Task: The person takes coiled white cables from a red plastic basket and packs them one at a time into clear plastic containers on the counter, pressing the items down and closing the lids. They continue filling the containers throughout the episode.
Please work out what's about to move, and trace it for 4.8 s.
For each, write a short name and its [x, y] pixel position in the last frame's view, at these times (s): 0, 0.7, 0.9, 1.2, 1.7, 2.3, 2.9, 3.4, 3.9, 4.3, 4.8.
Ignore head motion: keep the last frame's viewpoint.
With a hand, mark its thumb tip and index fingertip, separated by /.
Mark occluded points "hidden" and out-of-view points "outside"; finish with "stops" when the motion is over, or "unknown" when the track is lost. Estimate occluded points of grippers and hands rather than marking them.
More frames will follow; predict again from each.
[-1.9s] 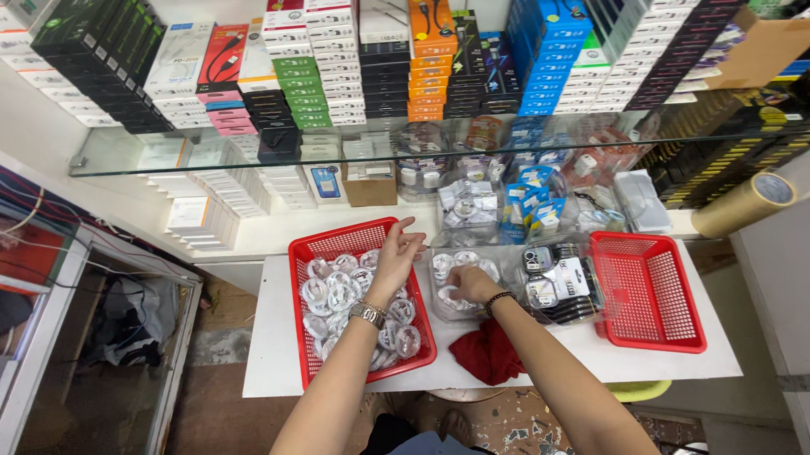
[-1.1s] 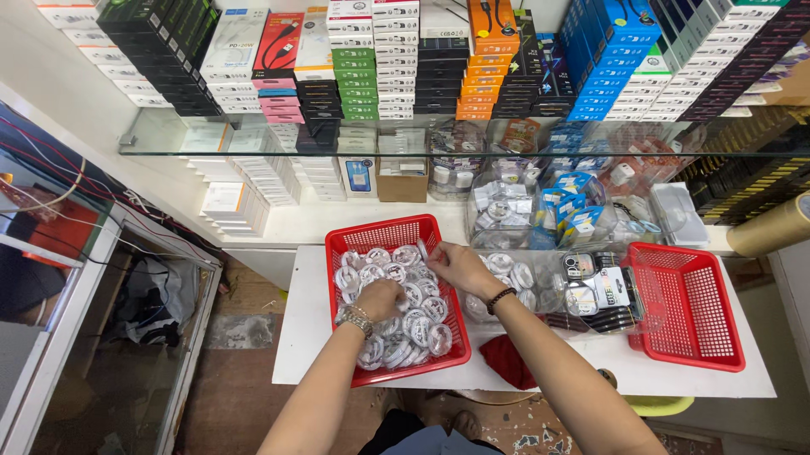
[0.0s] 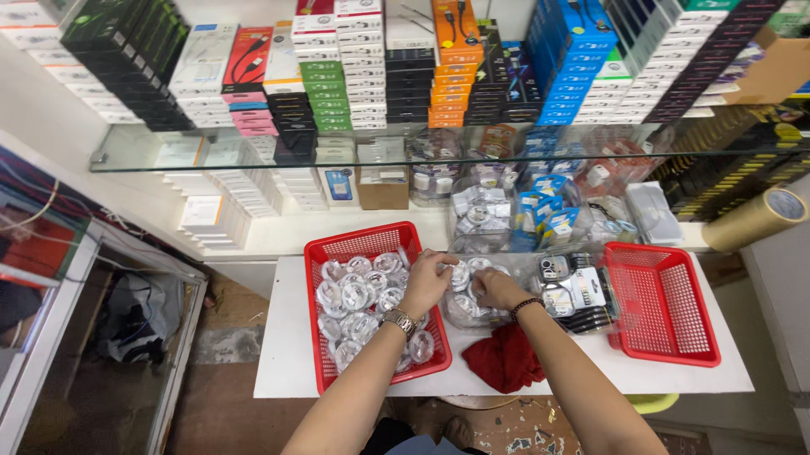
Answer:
coiled white cable: hidden [377, 285] [375, 266] [392, 257] [449, 239] [480, 249] [486, 270] hidden hidden hidden hidden
coiled white cable: hidden hidden hidden hidden hidden hidden hidden hidden [396, 301] [406, 281] [417, 239]
left hand: [453, 268]/[458, 261] [370, 290]/[371, 275] [377, 268]/[375, 262] [385, 260]/[384, 254] [428, 247]/[428, 247] [473, 249]/[470, 229] [412, 247]/[414, 241] [389, 242]/[394, 236] [400, 302]/[401, 286] [406, 285]/[400, 277] [357, 282]/[351, 275]
right hand: [476, 299]/[476, 285] [379, 297]/[379, 275] [380, 267]/[386, 256] [407, 236]/[401, 233] [454, 235]/[456, 229] [485, 246]/[482, 241] [488, 265]/[502, 259] [482, 274]/[478, 268] [486, 261]/[481, 256] [457, 240]/[456, 240] [423, 244]/[421, 235]

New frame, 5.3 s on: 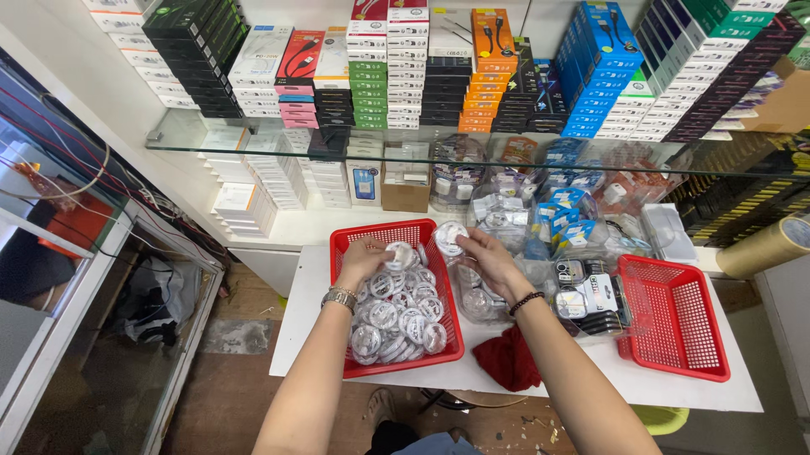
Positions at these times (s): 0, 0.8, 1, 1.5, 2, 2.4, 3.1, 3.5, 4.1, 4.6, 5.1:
coiled white cable: [451, 238] [467, 264] [466, 270] [471, 278] hidden hidden hidden hidden hidden hidden hidden
coiled white cable: [399, 255] [462, 283] hidden hidden hidden hidden hidden hidden hidden hidden hidden
coiled white cable: hidden hidden hidden [375, 272] [414, 262] [444, 256] [455, 245] [466, 242] [471, 241] [500, 269] [485, 275]
left hand: [395, 253]/[388, 247] [463, 273]/[453, 246] [462, 282]/[457, 254] [378, 286]/[389, 273] [406, 260]/[405, 252] [412, 284]/[414, 279] [438, 235]/[445, 243] [456, 238]/[457, 232] [464, 239]/[462, 234] [496, 247]/[486, 233] [490, 280]/[487, 272]
right hand: [459, 240]/[452, 234] [465, 267]/[480, 252] [465, 280]/[465, 262] [471, 246]/[474, 249] [418, 266]/[418, 261] [453, 259]/[448, 254] [470, 254]/[466, 236] [467, 265]/[491, 243] [493, 244]/[485, 238] [503, 269]/[499, 250] [497, 288]/[479, 279]

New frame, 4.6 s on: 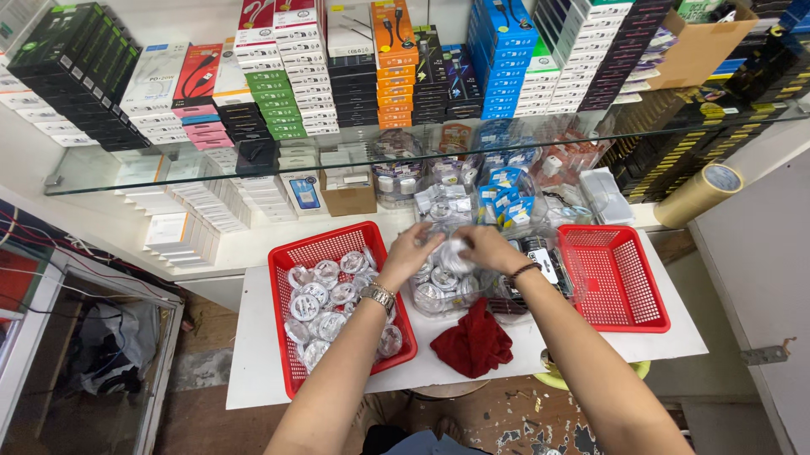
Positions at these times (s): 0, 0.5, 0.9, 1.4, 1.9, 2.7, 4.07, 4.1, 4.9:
coiled white cable: hidden hidden hidden hidden [371, 274] [384, 260] hidden hidden hidden
coiled white cable: hidden hidden hidden hidden hidden hidden [374, 278] [377, 278] [434, 267]
left hand: [445, 235]/[435, 222] [445, 267]/[442, 260] [448, 284]/[449, 280] [383, 257]/[381, 241] [346, 282]/[343, 276] [366, 263]/[367, 251] [373, 280]/[371, 263] [373, 283]/[372, 266] [428, 265]/[418, 239]
right hand: [457, 255]/[451, 237] [456, 274]/[438, 268] [460, 268]/[464, 249] [446, 244]/[456, 232] [373, 276]/[377, 263] [389, 260]/[388, 248] [422, 249]/[427, 241] [419, 248]/[423, 240] [461, 265]/[463, 255]

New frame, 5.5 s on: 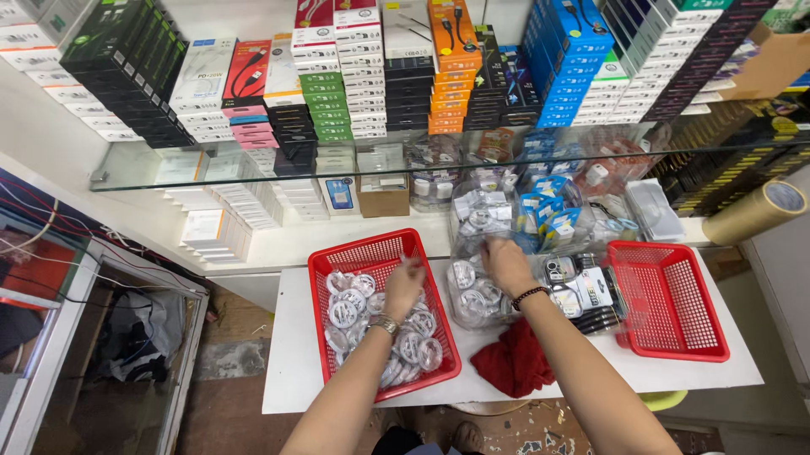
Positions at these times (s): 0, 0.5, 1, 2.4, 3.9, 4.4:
clear plastic container: [482, 292] [482, 292] [499, 287] [482, 289] stops
coiled white cable: hidden hidden hidden [417, 271] [493, 239] [483, 293]
left hand: [425, 264]/[421, 256] [413, 266]/[408, 260] [474, 265]/[470, 243] [409, 261]/[414, 257] [475, 247]/[458, 226] [445, 257]/[443, 251]
right hand: [480, 245]/[486, 244] [451, 259]/[448, 258] [502, 269]/[492, 258] [424, 268]/[427, 258] [495, 239]/[498, 227] [480, 294]/[466, 280]

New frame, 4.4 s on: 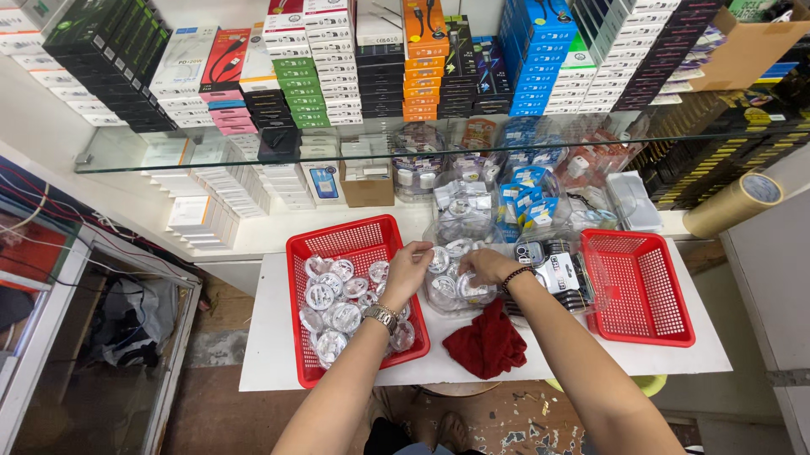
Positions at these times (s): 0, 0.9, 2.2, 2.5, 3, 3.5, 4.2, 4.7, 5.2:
coiled white cable: hidden hidden hidden hidden [381, 279] [389, 239] [419, 238] [454, 227] [440, 260]
left hand: [433, 249]/[432, 244] [428, 246]/[425, 230] [419, 239]/[418, 235] [369, 242]/[371, 236] [374, 301]/[380, 294] [373, 270]/[375, 270] [398, 275]/[394, 268] [445, 230]/[449, 222] [428, 257]/[423, 236]
right hand: [469, 286]/[455, 273] [470, 294]/[461, 283] [459, 247]/[465, 232] [464, 249]/[468, 248] [394, 278]/[392, 274] [412, 245]/[419, 245] [441, 245]/[439, 240] [465, 233]/[459, 215] [441, 264]/[445, 242]

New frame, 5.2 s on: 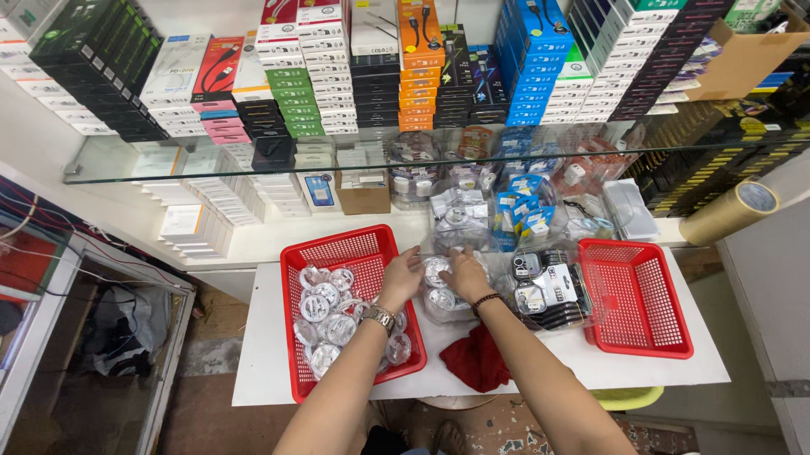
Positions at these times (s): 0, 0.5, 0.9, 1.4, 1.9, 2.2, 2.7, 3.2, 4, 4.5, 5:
coiled white cable: hidden hidden hidden [341, 282] [359, 253] [374, 257] [383, 260] [396, 257] [454, 224] [462, 264] hidden
left hand: [424, 265]/[419, 243] [393, 267]/[391, 253] [341, 299]/[345, 290] [333, 281]/[335, 273] [354, 260]/[340, 241] [371, 252]/[366, 241] [377, 248]/[377, 243] [386, 246]/[384, 237] [445, 231]/[444, 227] [373, 247]/[373, 244] [377, 292]/[370, 280]
right hand: [437, 272]/[441, 249] [438, 244]/[441, 241] [361, 294]/[357, 278] [363, 291]/[370, 283] [385, 272]/[388, 258] [389, 264]/[394, 241] [396, 258]/[399, 230] [406, 240]/[397, 242] [463, 228]/[458, 217] [468, 264]/[473, 250] [429, 251]/[432, 250]

